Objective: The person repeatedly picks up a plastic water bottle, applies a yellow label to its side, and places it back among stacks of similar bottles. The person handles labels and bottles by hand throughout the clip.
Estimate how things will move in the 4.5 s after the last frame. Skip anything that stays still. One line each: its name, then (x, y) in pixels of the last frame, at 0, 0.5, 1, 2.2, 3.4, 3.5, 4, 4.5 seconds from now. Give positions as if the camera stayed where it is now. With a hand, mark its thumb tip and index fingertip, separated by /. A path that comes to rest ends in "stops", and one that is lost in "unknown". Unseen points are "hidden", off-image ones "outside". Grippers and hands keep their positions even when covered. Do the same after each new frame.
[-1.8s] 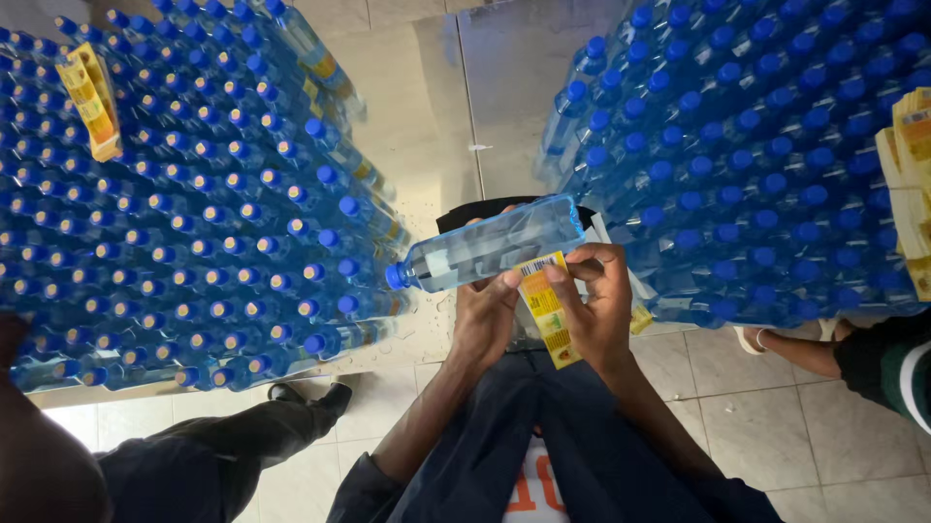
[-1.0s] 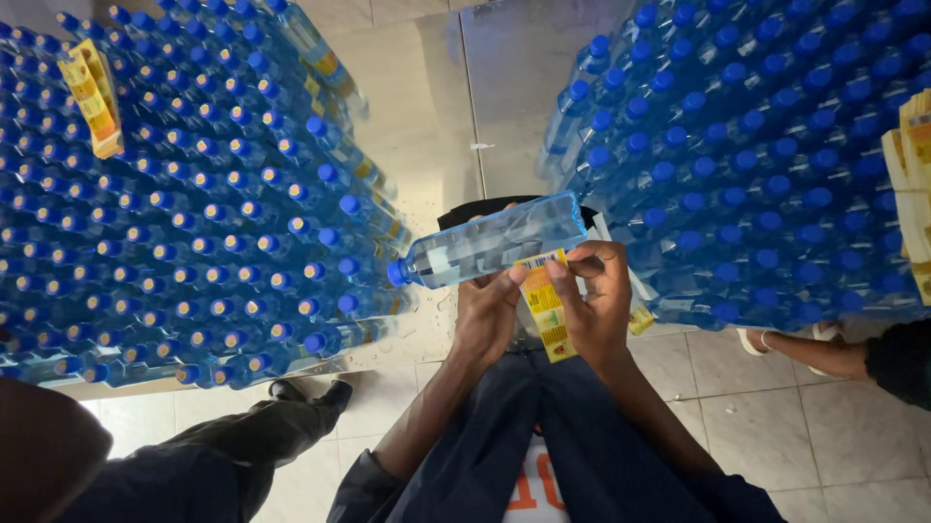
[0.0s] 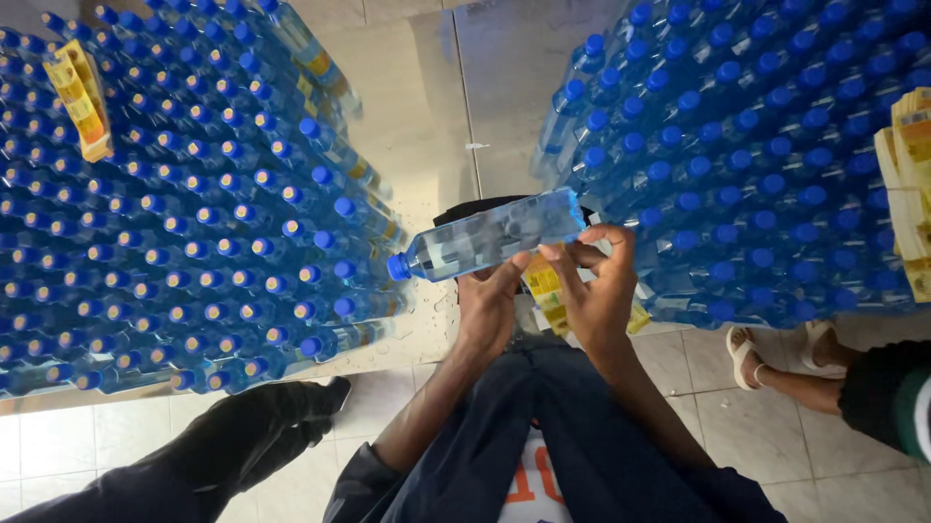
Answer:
clear water bottle with blue cap: (492, 235) (503, 226) (544, 210) (493, 296) (459, 263) (457, 275) (456, 272) (366, 109)
yellow bottle label: (545, 291) (551, 294) (519, 262) (497, 258) (473, 277) (469, 281) (427, 261) (372, 131)
left hand: (524, 252)/(512, 228) (543, 264)/(533, 234) (480, 226)/(448, 166) (477, 236)/(510, 254) (455, 265)/(459, 215) (443, 276)/(453, 221) (406, 252)/(440, 249) (409, 306)/(436, 290)
right hand: (543, 248)/(581, 238) (572, 248)/(591, 186) (537, 269)/(545, 215) (576, 257)/(585, 233) (463, 297)/(480, 241) (456, 305)/(480, 233) (459, 298)/(481, 260) (347, 102)/(362, 82)

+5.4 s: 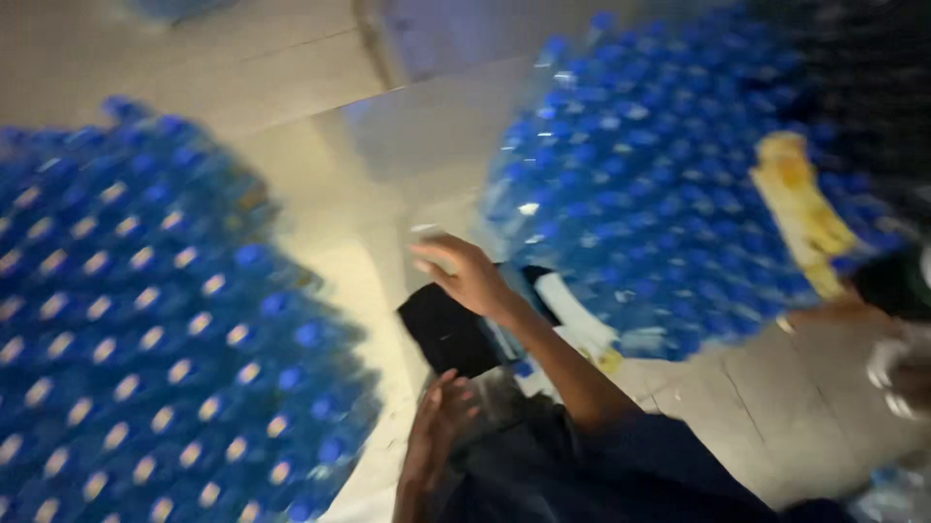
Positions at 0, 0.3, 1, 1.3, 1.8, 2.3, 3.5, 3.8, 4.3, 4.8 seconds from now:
yellow bottle label: hidden hidden (766, 216) (610, 329) (562, 360) (574, 374) (560, 334) (586, 367) (599, 353) (578, 359)
left hand: (438, 393)/(453, 373) (496, 378)/(509, 364) (588, 354)/(587, 338) (579, 322)/(549, 286) (537, 355)/(530, 341) (549, 361)/(545, 349) (535, 342)/(520, 324) (575, 355)/(565, 325) (610, 374)/(603, 343) (550, 336)/(567, 338)
right hand: (420, 267)/(406, 246) (761, 228)/(762, 212) (784, 238)/(783, 224) (629, 351)/(623, 313) (554, 368)/(562, 333) (565, 363)/(556, 347) (650, 360)/(645, 358) (612, 347)/(604, 336) (600, 354)/(600, 340) (588, 371)/(579, 348)

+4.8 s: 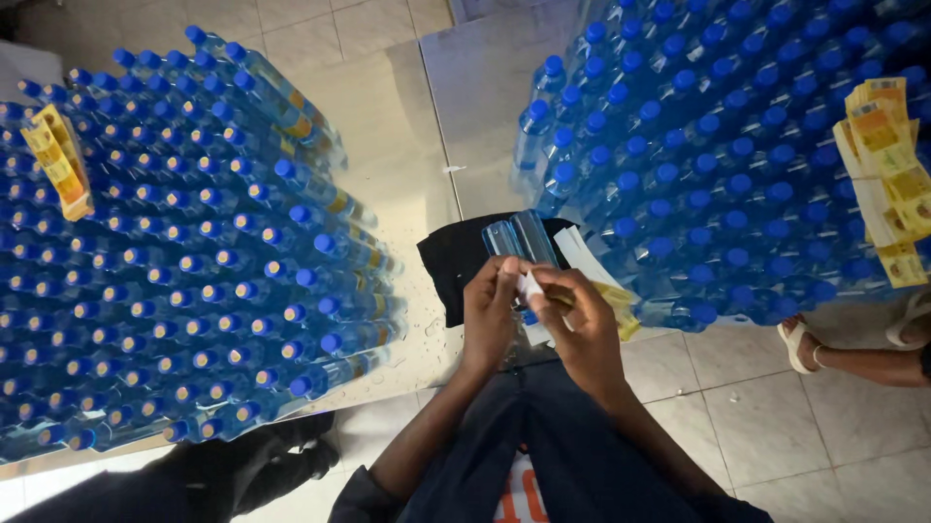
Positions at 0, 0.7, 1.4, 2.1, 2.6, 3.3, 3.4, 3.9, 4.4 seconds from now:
yellow bottle label: (532, 288) (537, 292) (651, 372) (648, 364) (537, 338) (521, 341) (522, 341) (530, 342) (533, 341)
clear water bottle with blue cap: hidden hidden hidden (500, 199) (470, 256) (459, 268) (460, 269) (465, 270) (469, 268)
left hand: (509, 262)/(531, 270) (509, 244)/(516, 241) (579, 285)/(582, 274) (516, 206)/(493, 189) (468, 279)/(477, 227) (501, 295)/(461, 245) stops
right hand: (534, 297)/(533, 275) (556, 305)/(576, 243) (661, 317)/(652, 306) (638, 309)/(637, 299) (533, 286)/(543, 264) (521, 292)/(545, 277) (522, 292)/(545, 277) (526, 293)/(550, 280) (530, 291)/(558, 278)

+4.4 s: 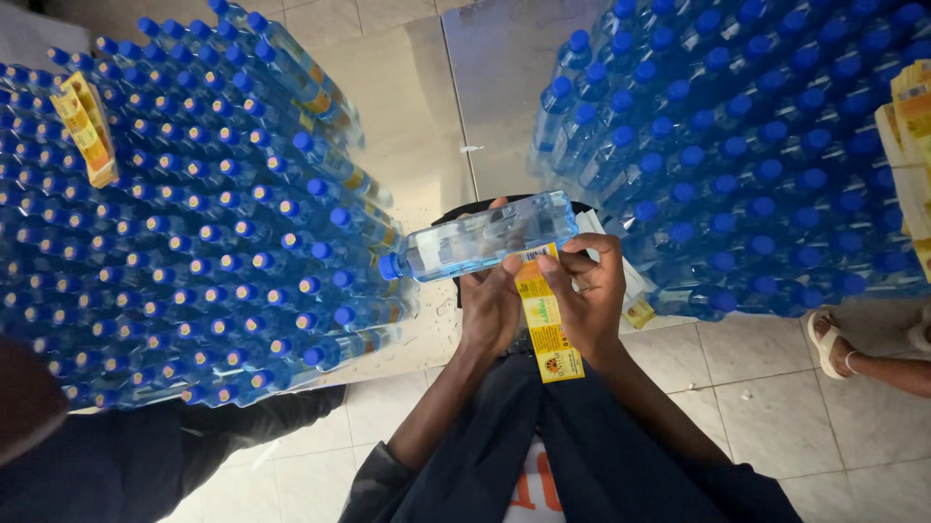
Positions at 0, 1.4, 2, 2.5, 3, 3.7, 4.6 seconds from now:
yellow bottle label: (545, 312) (555, 309) (510, 224) (500, 240) (524, 252) (478, 250) (423, 226)
clear water bottle with blue cap: (483, 237) (489, 230) (593, 194) (541, 298) (521, 293) (466, 291) (447, 251)
white label backing strip: hidden hidden hidden (500, 240) (542, 250) (592, 240) hidden
left hand: (516, 261)/(470, 215) (540, 251)/(518, 212) (411, 225)/(405, 213) (515, 236)/(532, 244) (513, 257)/(520, 253) (479, 244)/(464, 227) (400, 216)/(426, 221)
right hand: (544, 262)/(574, 250) (583, 247)/(591, 198) (549, 263)/(566, 205) (533, 307)/(554, 255) (573, 242)/(582, 216) (591, 277)/(620, 256) (457, 290)/(468, 241)

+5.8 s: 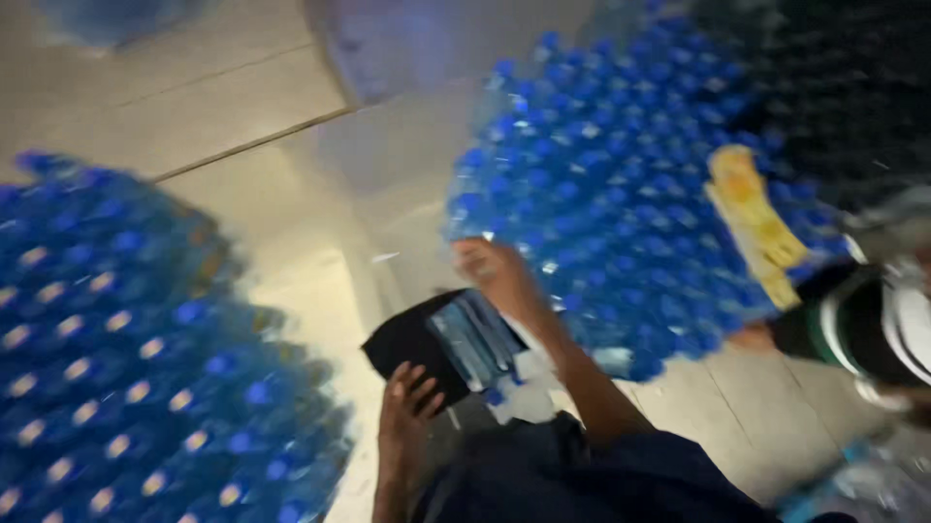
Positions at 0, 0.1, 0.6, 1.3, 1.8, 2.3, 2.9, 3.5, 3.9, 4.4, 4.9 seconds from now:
yellow bottle label: hidden hidden (751, 199) (574, 373) (521, 411) (516, 417) (505, 401) (555, 432) (542, 431) (565, 438) (572, 415)
left hand: (397, 389)/(405, 367) (416, 383)/(424, 365) (496, 388)/(505, 377) (526, 376)/(506, 339) (497, 407)/(489, 389) (475, 411)/(470, 388) (552, 425)/(554, 401) (578, 445)/(579, 418) (574, 437)/(569, 407) (556, 415)/(552, 391) (552, 408)/(550, 388)
right hand: (458, 266)/(453, 251) (593, 244)/(582, 223) (756, 219)/(751, 206) (582, 367)/(577, 346) (510, 427)/(502, 404) (514, 431)/(513, 382) (553, 418)/(555, 378) (567, 415)/(565, 399) (573, 413)/(567, 395) (592, 406)/(582, 386) (571, 424)/(574, 397)

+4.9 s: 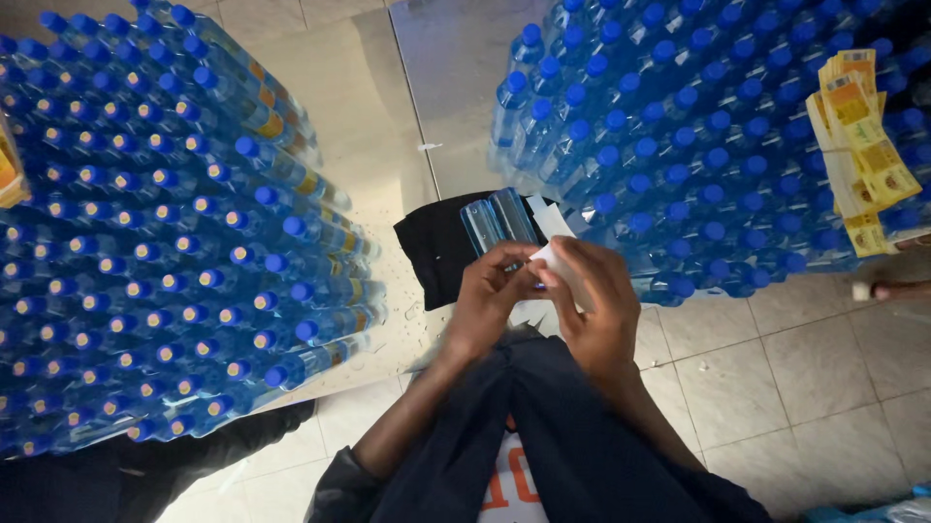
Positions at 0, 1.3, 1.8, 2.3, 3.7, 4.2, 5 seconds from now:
yellow bottle label: (554, 270) (509, 236) (530, 262) (518, 265) (700, 391) (654, 347) (535, 342)
clear water bottle with blue cap: hidden hidden hidden hidden (574, 219) (497, 192) (468, 269)
left hand: (539, 265)/(543, 251) (475, 227)/(479, 217) (513, 246)/(494, 216) (507, 244)/(526, 251) (582, 234)/(567, 193) (510, 192)/(498, 168) (469, 297)/(475, 252)
right hand: (547, 271)/(554, 241) (596, 276)/(593, 267) (551, 253)/(555, 242) (521, 275)/(518, 264) (730, 345)/(724, 342) (661, 306)/(655, 299) (495, 329)/(484, 297)

